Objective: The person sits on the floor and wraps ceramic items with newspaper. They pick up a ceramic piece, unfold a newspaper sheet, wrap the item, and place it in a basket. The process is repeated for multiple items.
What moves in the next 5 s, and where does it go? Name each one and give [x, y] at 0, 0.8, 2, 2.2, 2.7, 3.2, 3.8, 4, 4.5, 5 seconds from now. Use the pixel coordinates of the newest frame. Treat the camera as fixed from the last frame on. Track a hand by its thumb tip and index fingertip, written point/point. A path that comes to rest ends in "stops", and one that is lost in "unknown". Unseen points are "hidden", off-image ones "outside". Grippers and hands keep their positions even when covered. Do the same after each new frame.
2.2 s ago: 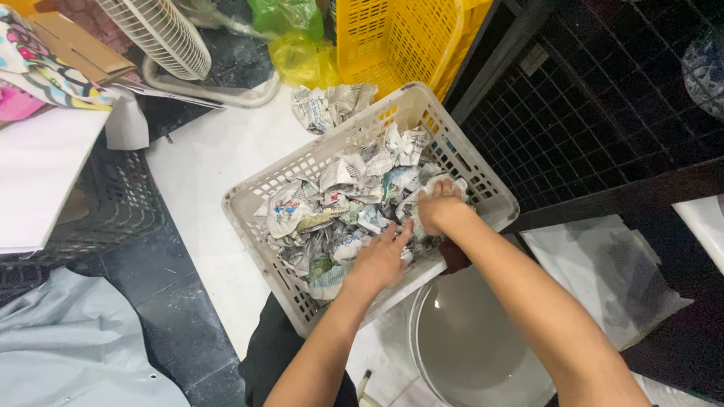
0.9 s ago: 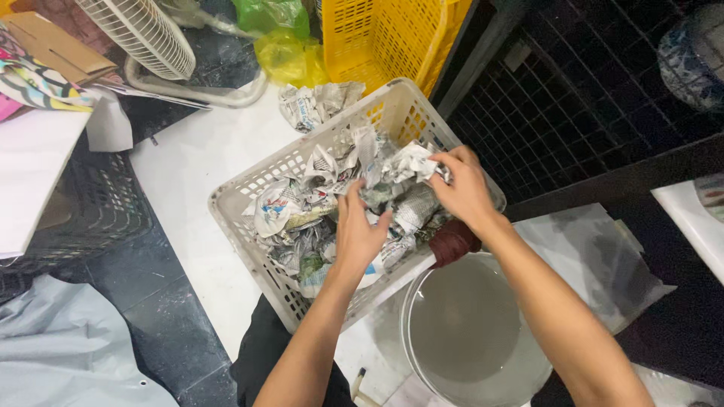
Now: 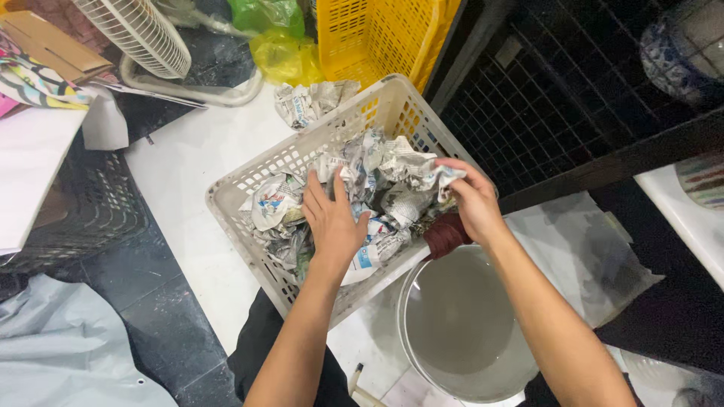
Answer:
newspaper sheet with red headline: [416, 167] [431, 282] outside outside outside outside outside outside outside outside
left hand: [368, 215]/[336, 173] [410, 271]/[411, 251] outside/[446, 395] outside/[451, 404] outside/[436, 393] outside/[428, 383] outside outside outside outside
right hand: [449, 182]/[440, 164] [480, 363]/[479, 339] outside outside outside outside outside outside outside outside

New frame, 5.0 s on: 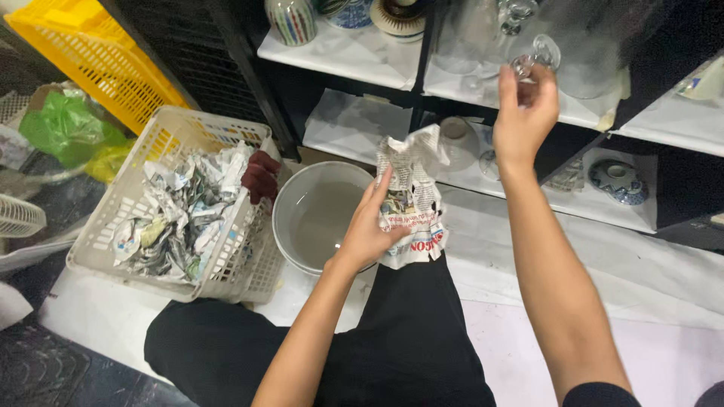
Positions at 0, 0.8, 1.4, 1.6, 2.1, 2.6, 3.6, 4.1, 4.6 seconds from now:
newspaper sheet with red headline: [409, 198] [313, 249] [283, 271] [284, 270] [290, 262] [298, 258] [297, 245] [291, 250] [296, 260]
small clear stemmed glass: [512, 70] [315, 266] [307, 281] [311, 283] [314, 283] [318, 283] hidden hidden hidden
left hand: [409, 234]/[389, 164] [298, 262]/[302, 251] [301, 296]/[302, 272] [300, 298]/[299, 271] [300, 296]/[297, 269] [301, 283]/[306, 268] [305, 284]/[306, 283] [293, 280]/[299, 285] [302, 280]/[292, 289]
right hand: [503, 72]/[518, 64] [332, 256]/[328, 244] [322, 289]/[318, 268] [331, 259]/[330, 247] [329, 268]/[327, 273] [327, 281]/[324, 266] [328, 270]/[324, 264] [330, 288]/[320, 263] [320, 272]/[327, 271]

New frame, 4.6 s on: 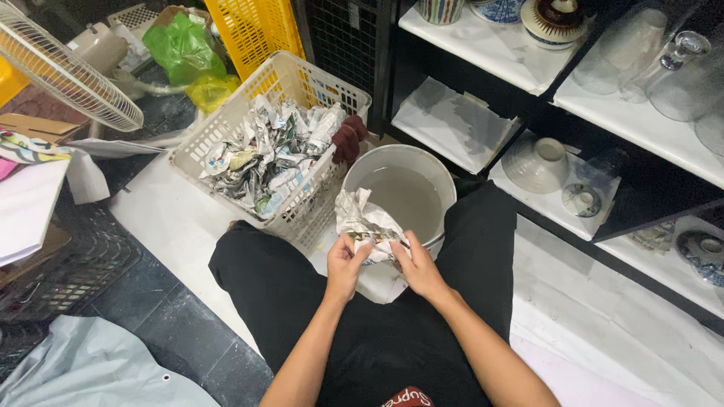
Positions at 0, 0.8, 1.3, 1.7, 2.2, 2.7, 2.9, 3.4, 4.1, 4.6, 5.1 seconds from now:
newspaper sheet with red headline: [370, 226] [385, 228] [377, 233] [370, 251] [394, 222] [390, 224] [388, 231] [385, 238] [399, 242] [378, 237] [384, 241]
left hand: [369, 246]/[357, 251] [370, 249]/[371, 236] [369, 252]/[369, 239] [363, 243]/[368, 235] [360, 244]/[378, 230] [368, 252]/[376, 240] [371, 256]/[374, 243] [373, 268]/[380, 242] [393, 271]/[391, 256] [372, 245]/[375, 239] [378, 248]/[382, 242]
right hand: [391, 244]/[395, 245] [396, 251]/[393, 245] [384, 258]/[383, 252] [386, 260]/[380, 242] [401, 236]/[397, 240] [398, 240]/[393, 243] [395, 243]/[391, 244] [395, 246]/[393, 244] [407, 243]/[403, 239] [386, 269]/[391, 234] [392, 247]/[394, 240]

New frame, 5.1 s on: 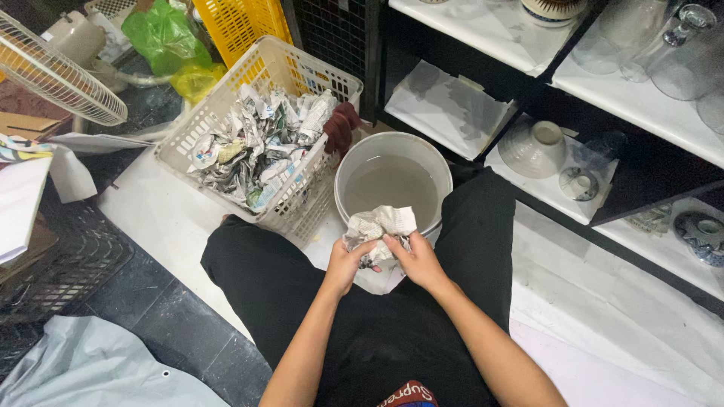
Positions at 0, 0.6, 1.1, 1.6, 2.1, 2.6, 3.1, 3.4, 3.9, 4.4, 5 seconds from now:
newspaper sheet with red headline: [380, 234] [385, 236] [379, 246] [390, 240] [390, 247] [393, 256] [394, 250] [396, 244] [359, 210] [321, 147] [304, 113]
left hand: [374, 241]/[378, 235] [384, 252]/[385, 245] [374, 245]/[380, 242] [389, 249]/[389, 244] [384, 246]/[389, 249] [383, 245]/[396, 253] [395, 250]/[398, 242] [393, 242]/[395, 241] [364, 224]/[356, 205] [324, 161]/[316, 158] [300, 124]/[298, 119]
right hand: [388, 241]/[390, 232] [387, 237]/[389, 226] [383, 263]/[380, 242] [396, 249]/[395, 231] [394, 239]/[397, 230] [387, 237]/[400, 230] [406, 225]/[396, 216] [398, 212]/[394, 204] [347, 174]/[348, 171] [305, 129]/[319, 139] [293, 95]/[302, 107]

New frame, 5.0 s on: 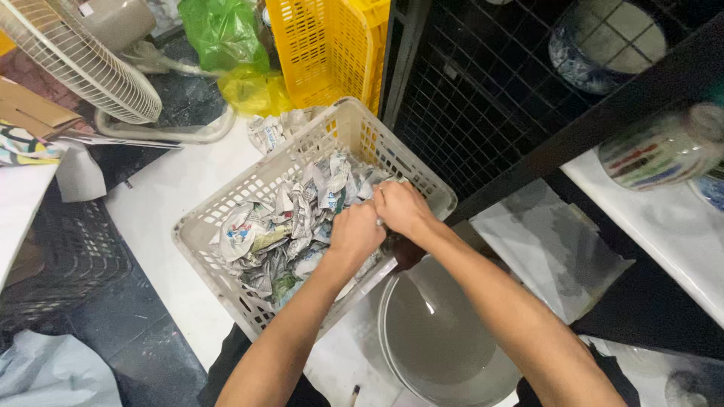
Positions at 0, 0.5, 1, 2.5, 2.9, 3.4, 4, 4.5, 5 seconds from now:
newspaper sheet with blue headline: hidden [380, 200] [381, 202] [372, 210] [350, 202] [357, 201] [382, 245] [464, 286] [541, 364]
left hand: [373, 222]/[371, 212] [395, 238]/[396, 218] [379, 243]/[389, 227] [344, 240]/[337, 246] [333, 232]/[327, 251] [320, 222]/[334, 232] [370, 283]/[372, 251] [411, 327]/[415, 304] outside/[486, 382]
right hand: [375, 187]/[381, 198] [393, 195]/[404, 195] [408, 212]/[401, 211] [407, 205]/[394, 205] [342, 251]/[359, 221] [361, 250]/[375, 217] [424, 289]/[423, 272] [507, 335]/[494, 328] outside

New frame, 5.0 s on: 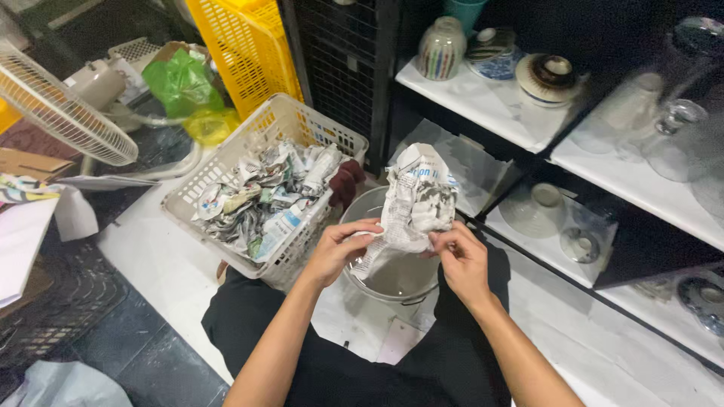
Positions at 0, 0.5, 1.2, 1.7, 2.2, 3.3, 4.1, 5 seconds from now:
newspaper sheet with blue headline: [409, 207] [441, 229] [419, 231] [409, 234] [406, 237] [377, 237] [369, 267] [368, 268]
small clear stemmed glass: [656, 132] [656, 132] [656, 132] [656, 132] [656, 132] [524, 201] [366, 261] hidden
left hand: [370, 240]/[378, 228] [403, 252]/[416, 245] [406, 257]/[404, 235] [414, 275]/[411, 248] [414, 284]/[411, 252] [386, 282]/[382, 246] [366, 276]/[342, 236] [356, 277]/[358, 264]
right hand: [432, 239]/[433, 245] [449, 260]/[454, 230] [442, 267]/[441, 241] [435, 274]/[435, 248] [588, 176]/[612, 165] [547, 187]/[554, 177] [387, 265]/[387, 252] [382, 313]/[380, 280]

